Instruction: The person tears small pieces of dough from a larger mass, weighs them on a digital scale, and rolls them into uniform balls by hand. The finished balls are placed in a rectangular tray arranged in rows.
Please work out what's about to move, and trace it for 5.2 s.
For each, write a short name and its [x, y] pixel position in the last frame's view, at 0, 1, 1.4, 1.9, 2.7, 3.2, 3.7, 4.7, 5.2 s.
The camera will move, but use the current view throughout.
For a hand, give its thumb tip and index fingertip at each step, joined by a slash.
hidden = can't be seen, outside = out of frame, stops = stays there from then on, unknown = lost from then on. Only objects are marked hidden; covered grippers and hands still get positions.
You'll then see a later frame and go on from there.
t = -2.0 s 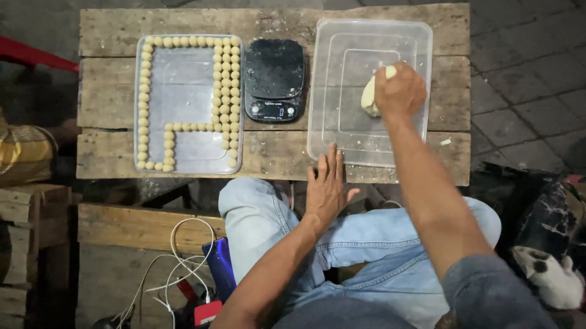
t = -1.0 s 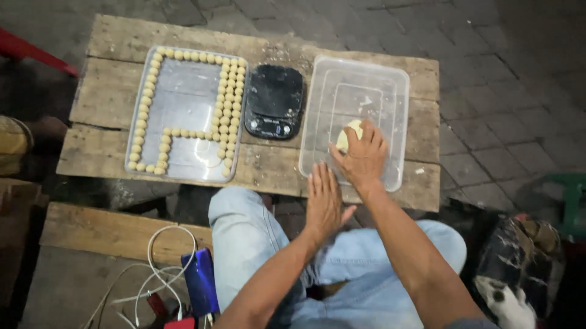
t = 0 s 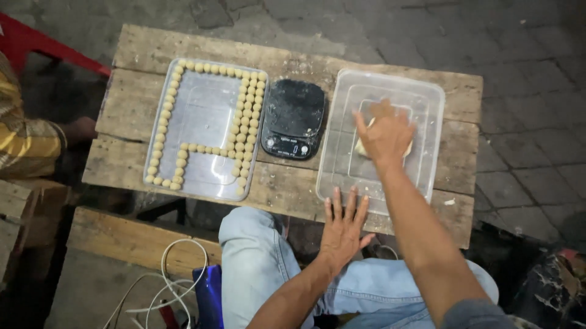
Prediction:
large pale yellow dough mass: [380, 140] [363, 183] [364, 162] [371, 171] [375, 176] [371, 161] [381, 164] [374, 156] [372, 143]
left hand: [374, 236]/[367, 198] [372, 243]/[362, 204] [372, 242]/[366, 200] [372, 243]/[367, 200] [368, 239]/[368, 203] [368, 250]/[367, 202] [367, 250]/[369, 202] [363, 234]/[364, 201] [369, 154]/[367, 146]
right hand: [355, 118]/[372, 114] [336, 187]/[366, 175] [347, 132]/[386, 115] [351, 141]/[368, 129] [381, 199]/[384, 199] [350, 172]/[356, 144] [385, 169]/[379, 155] [366, 170]/[406, 139] [365, 170]/[381, 146]

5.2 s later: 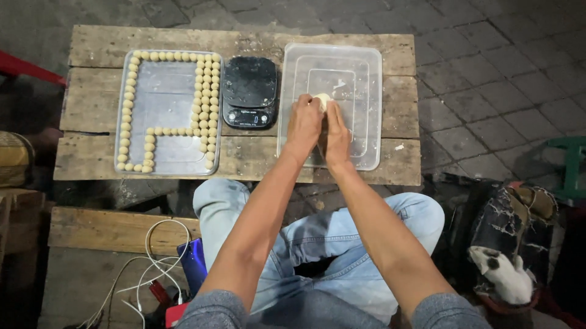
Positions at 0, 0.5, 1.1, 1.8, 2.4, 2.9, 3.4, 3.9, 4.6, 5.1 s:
large pale yellow dough mass: [321, 104] [319, 110] [314, 115] stops
small pale dough piece: hidden hidden [303, 144] [302, 162] [260, 151] [233, 111] [250, 90] [250, 90] [270, 101] [302, 197]
left hand: [320, 115]/[317, 108] [316, 117]/[315, 114] [302, 145]/[299, 139] [297, 162]/[298, 157] [258, 151]/[253, 148] [236, 111]/[227, 108] [240, 82]/[236, 77] [215, 127]/[210, 120] [265, 110]/[266, 112] [301, 197]/[300, 190]
right hand: [320, 131]/[331, 106] [323, 132]/[326, 108] [318, 136]/[329, 105] [305, 164]/[306, 157] [322, 120]/[329, 110] [329, 182]/[328, 169] [314, 211]/[307, 205] [315, 211]/[308, 204] [310, 209]/[310, 199] [311, 196]/[310, 191]

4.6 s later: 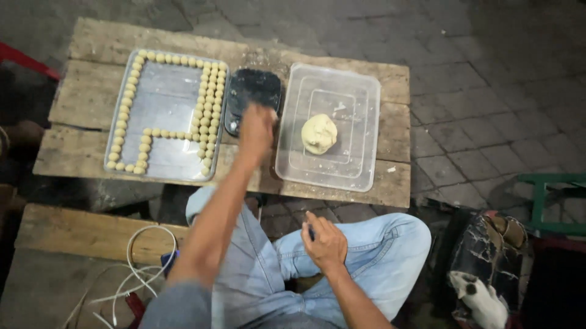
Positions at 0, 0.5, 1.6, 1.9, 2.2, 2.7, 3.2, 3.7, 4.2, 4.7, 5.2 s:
small pale dough piece: [273, 115] [299, 211] [296, 213] [298, 208] [301, 210] [299, 210] [299, 213] [295, 215] hidden hidden hidden
left hand: [267, 123]/[268, 125] [298, 211]/[297, 204] [295, 208]/[301, 204] [296, 206]/[297, 203] [299, 206]/[299, 202] [296, 205]/[296, 207] [299, 208]/[299, 211] [296, 209]/[303, 201] [277, 227]/[293, 205] [254, 236]/[280, 214] [265, 226]/[293, 213]
right hand: [307, 224]/[307, 214] [306, 211]/[305, 206] [296, 216]/[294, 210] [299, 212]/[302, 204] [300, 212]/[301, 205] [299, 214]/[300, 203] [297, 216]/[300, 205] [289, 220]/[297, 203] [282, 237]/[287, 204] [264, 252]/[271, 212] [257, 269]/[265, 225]

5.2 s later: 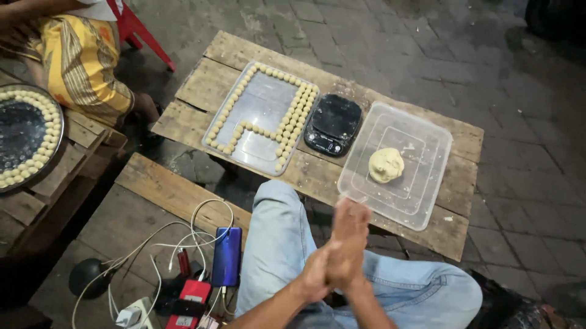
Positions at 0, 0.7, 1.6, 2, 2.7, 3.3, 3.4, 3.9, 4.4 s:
small pale dough piece: hidden [320, 215] [273, 155] stops
small pale dough piece: hidden hidden hidden hidden hidden hidden hidden [387, 183] [353, 159]
left hand: [329, 217]/[355, 215] [323, 216]/[325, 210] [276, 156]/[276, 149] [276, 153]/[276, 148] [364, 203]/[361, 189] [361, 193]/[359, 192] [360, 193]/[359, 191] [366, 192]/[364, 182] [353, 160]/[352, 157]
right hand: [326, 242]/[344, 207] [360, 231]/[370, 210] [335, 235]/[338, 233] [336, 233]/[338, 233] [387, 158]/[401, 153] [387, 166]/[392, 164] [390, 173]/[392, 170] [392, 184]/[391, 181] [375, 218]/[375, 214]

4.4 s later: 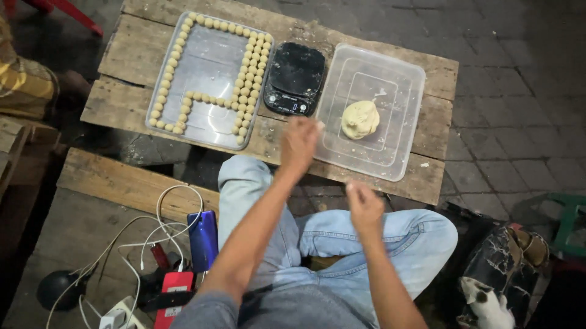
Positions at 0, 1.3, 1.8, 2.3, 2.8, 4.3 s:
small pale dough piece: [319, 126] [296, 82] [296, 82] [298, 82] [296, 83] [324, 215]
left hand: [319, 127]/[318, 123] [348, 124]/[347, 122] [316, 96]/[310, 93] [300, 86]/[299, 79] [312, 204]/[308, 207] [319, 218]/[323, 209]
right hand: [349, 186]/[348, 182] [330, 203]/[331, 204] [330, 202]/[330, 203] [329, 202]/[329, 204] [328, 201]/[329, 202] [324, 221]/[325, 210]

